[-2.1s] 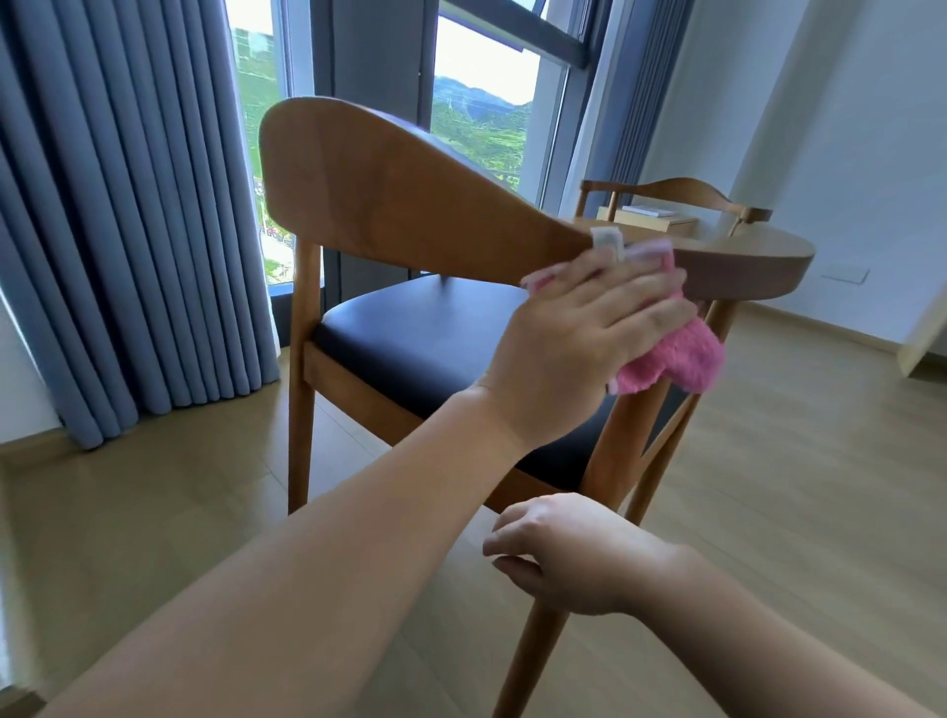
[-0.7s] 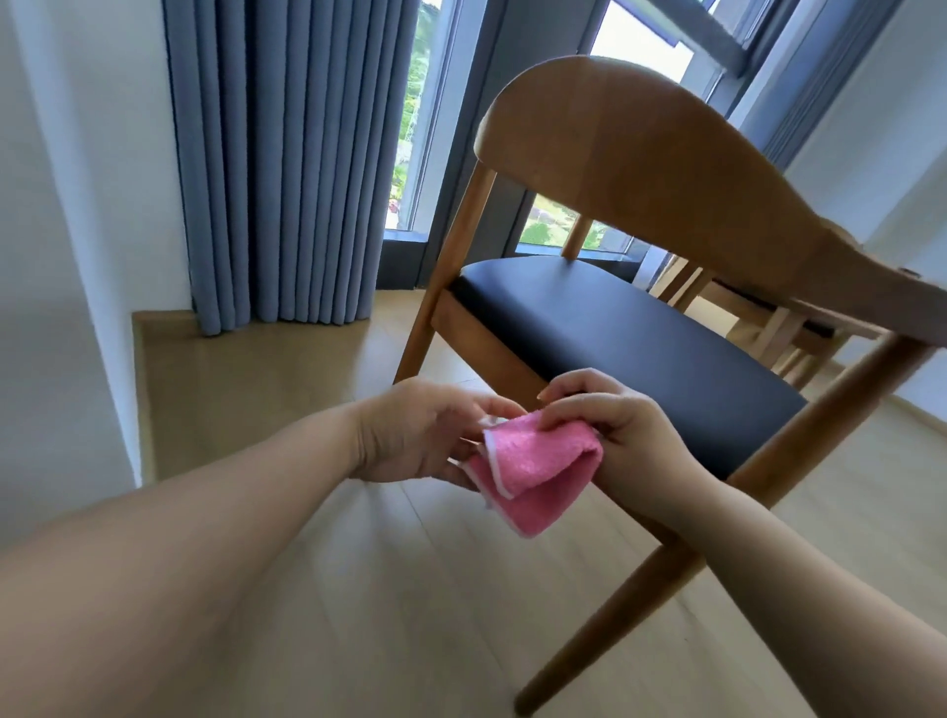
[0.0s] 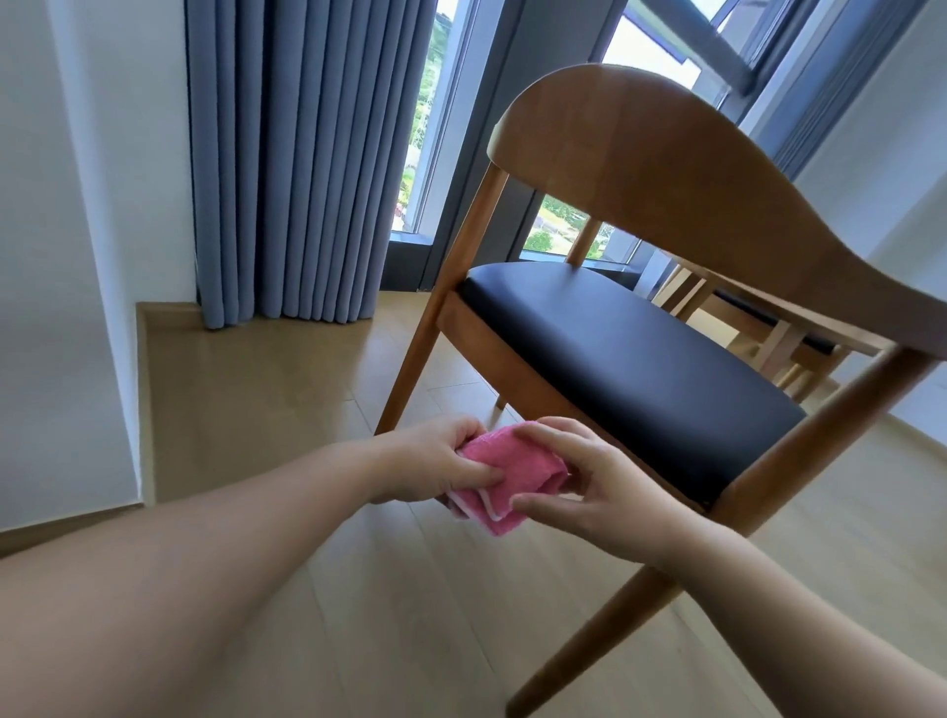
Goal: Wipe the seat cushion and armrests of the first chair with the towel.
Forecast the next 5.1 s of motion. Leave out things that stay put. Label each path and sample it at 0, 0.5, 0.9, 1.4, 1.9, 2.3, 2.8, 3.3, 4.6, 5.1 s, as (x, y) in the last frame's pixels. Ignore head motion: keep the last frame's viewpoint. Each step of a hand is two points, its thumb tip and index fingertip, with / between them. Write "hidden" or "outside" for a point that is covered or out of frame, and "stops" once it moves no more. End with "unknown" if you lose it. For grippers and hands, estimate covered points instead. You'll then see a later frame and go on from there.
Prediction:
pink towel with white trim: (507, 475) (532, 400) (523, 397) (466, 344) (438, 320) (476, 377) (589, 483) (649, 542) (430, 323) (484, 404)
left hand: (513, 480)/(505, 458) (429, 449)/(437, 446) (422, 463)/(447, 450) (385, 484)/(423, 465) (371, 492)/(418, 477) (396, 521)/(445, 509) (447, 564)/(509, 559) (461, 578)/(525, 568) (345, 464)/(380, 452) (383, 474)/(433, 458)
right hand: (513, 501)/(504, 432) (538, 416)/(525, 397) (543, 441)/(521, 395) (481, 367)/(458, 344) (453, 341)/(436, 321) (496, 395)/(468, 384) (622, 504)/(575, 483) (706, 560)/(642, 544) (450, 341)/(424, 316) (507, 414)/(477, 401)

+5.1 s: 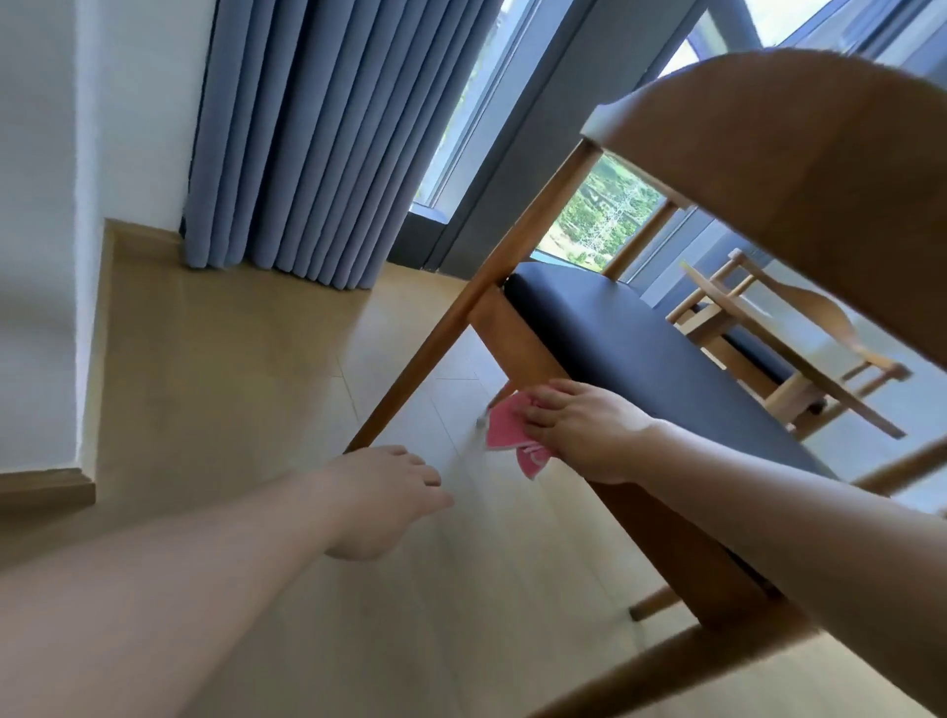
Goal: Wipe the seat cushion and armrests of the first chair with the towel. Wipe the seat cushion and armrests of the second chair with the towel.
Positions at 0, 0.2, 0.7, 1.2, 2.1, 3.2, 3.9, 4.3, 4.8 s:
pink towel with white trim: (524, 428) (579, 503) (685, 646) (507, 566) hidden outside outside outside outside
left hand: (407, 499)/(467, 488) (443, 536)/(508, 522) (546, 635)/(609, 624) (487, 607)/(492, 504) unknown
right hand: (550, 446)/(515, 423) (616, 523)/(574, 493) (746, 687)/(679, 637) (546, 569)/(529, 558) outside outside outside outside outside

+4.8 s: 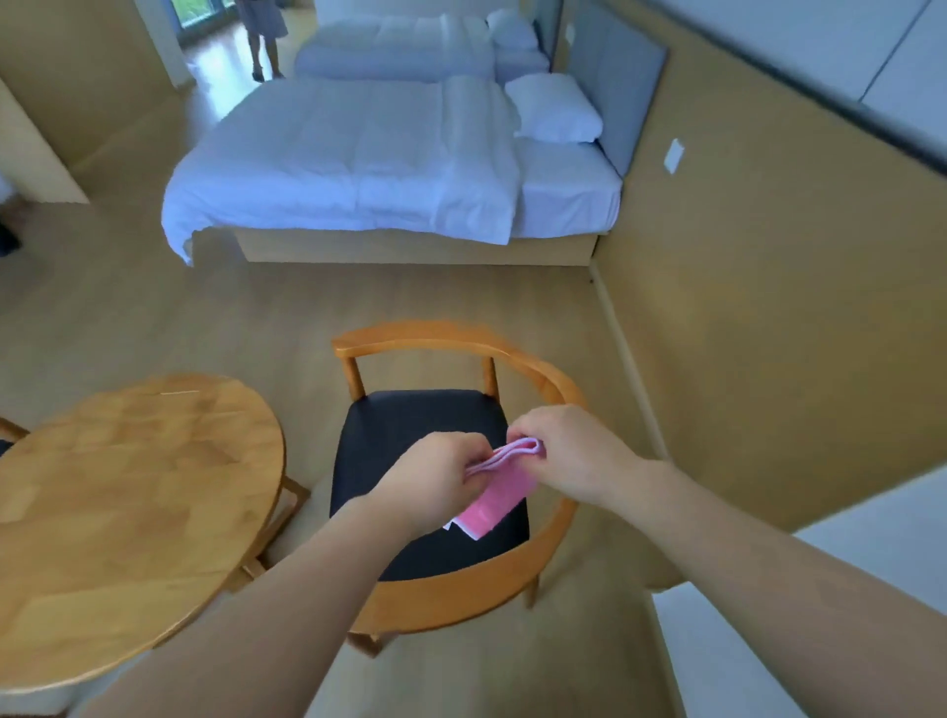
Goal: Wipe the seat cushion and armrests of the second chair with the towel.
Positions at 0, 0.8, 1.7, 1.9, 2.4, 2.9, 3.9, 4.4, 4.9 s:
pink towel with white trim: (499, 484) (453, 579) (601, 616) (590, 596) (586, 604) (548, 569) (413, 616) (322, 601) (334, 602)
left hand: (495, 470)/(494, 474) (422, 559)/(428, 568) (523, 570)/(536, 564) (518, 566)/(531, 558) (484, 665)/(496, 660) (435, 665)/(447, 660) (346, 676)/(358, 667) (314, 664)/(325, 652) (279, 696)/(302, 675)
right hand: (510, 454)/(511, 464) (499, 599)/(492, 598) (612, 604)/(598, 615) (602, 584)/(579, 584) (605, 603)/(580, 590) (535, 584)/(550, 554) (410, 612)/(380, 621) (324, 617)/(292, 607) (336, 627)/(313, 604)

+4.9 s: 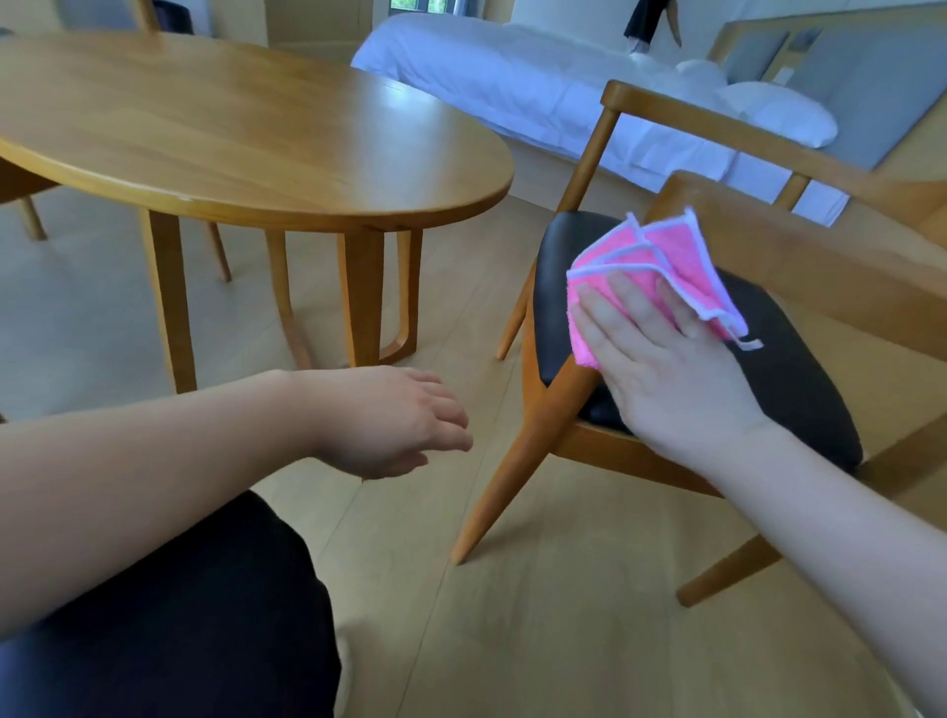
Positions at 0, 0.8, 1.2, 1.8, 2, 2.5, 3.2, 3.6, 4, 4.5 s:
pink towel with white trim: (648, 287) (560, 435) (592, 449) (726, 484) (779, 501) (834, 520) (663, 465) (601, 439) (690, 478) (827, 522)
left hand: (435, 458)/(483, 445) (424, 488)/(479, 488) (450, 505)/(499, 511) (572, 550)/(614, 562) (577, 550)/(620, 560) (604, 563)/(649, 568) (541, 544)/(580, 553) (514, 530)/(555, 531) (597, 563)/(637, 564) (670, 590)/(714, 601)
right hand: (611, 354)/(589, 291) (579, 485)/(520, 450) (616, 497)/(556, 460) (732, 530)/(685, 494) (790, 546)/(740, 497) (818, 562)/(790, 514) (665, 500)/(625, 471) (610, 477)/(559, 452) (701, 511)/(653, 484) (822, 572)/(784, 520)

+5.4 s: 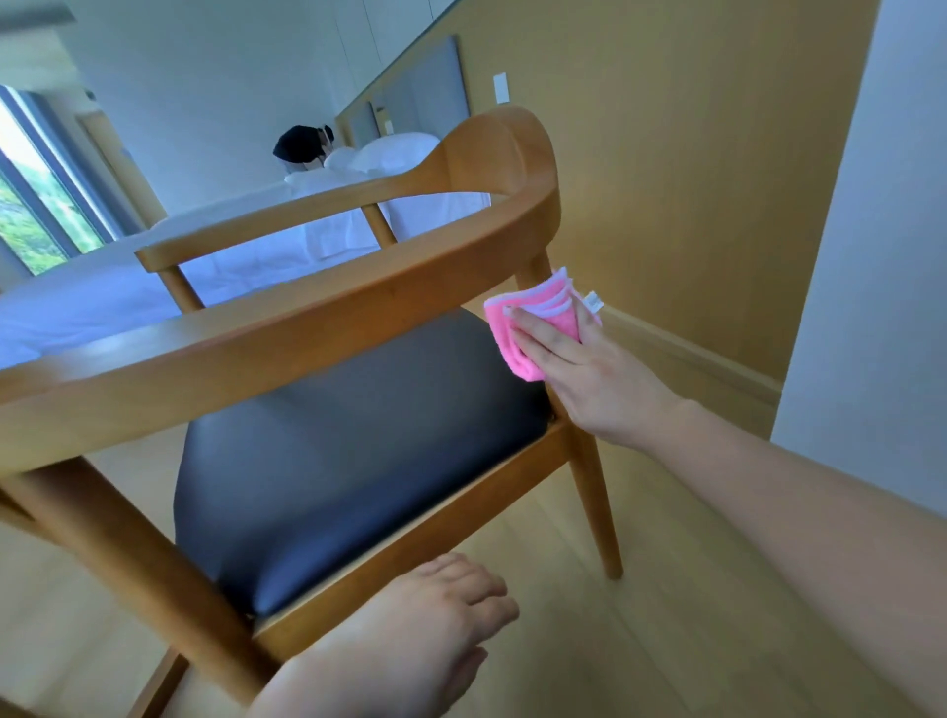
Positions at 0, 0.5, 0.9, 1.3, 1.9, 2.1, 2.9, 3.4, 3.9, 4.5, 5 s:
pink towel with white trim: (534, 324) (583, 444) (585, 486) (568, 569) (572, 497) (667, 275) hidden hidden hidden hidden hidden
left hand: (493, 641)/(537, 594) (489, 651)/(528, 609) (489, 656)/(528, 613) (523, 591)/(538, 523) (540, 474)/(531, 479) (620, 274)/(631, 289) unknown
right hand: (549, 369)/(512, 331) (604, 492)/(570, 451) (617, 521)/(572, 484) (583, 536)/(564, 516) (557, 459)/(552, 467) (629, 196)/(621, 251) unknown

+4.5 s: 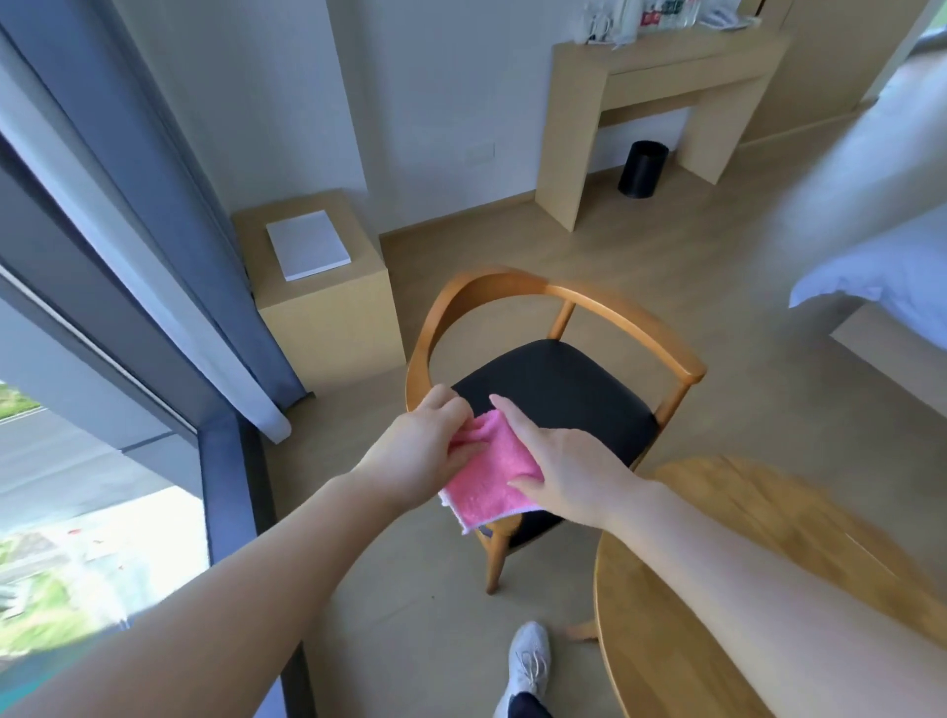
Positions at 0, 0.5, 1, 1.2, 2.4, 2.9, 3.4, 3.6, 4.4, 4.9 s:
pink towel with white trim: (490, 472) (484, 391) (477, 357) (486, 368) (506, 407) (495, 398) (463, 420) (463, 418) (512, 384) (467, 430)
left hand: (483, 438)/(470, 432) (478, 358)/(475, 358) (437, 341)/(453, 341) (444, 350)/(462, 350) (443, 381)/(450, 383) (441, 377)/(450, 375) (439, 369)/(434, 345) (437, 372)/(434, 349) (433, 374)/(434, 352) (438, 373)/(443, 364)
right hand: (505, 476)/(493, 393) (493, 381)/(492, 371) (503, 357)/(505, 361) (510, 364)/(512, 372) (490, 407)/(494, 393) (472, 395)/(469, 381) (442, 432)/(433, 406) (449, 428)/(436, 405) (502, 393)/(487, 373) (453, 444)/(436, 438)

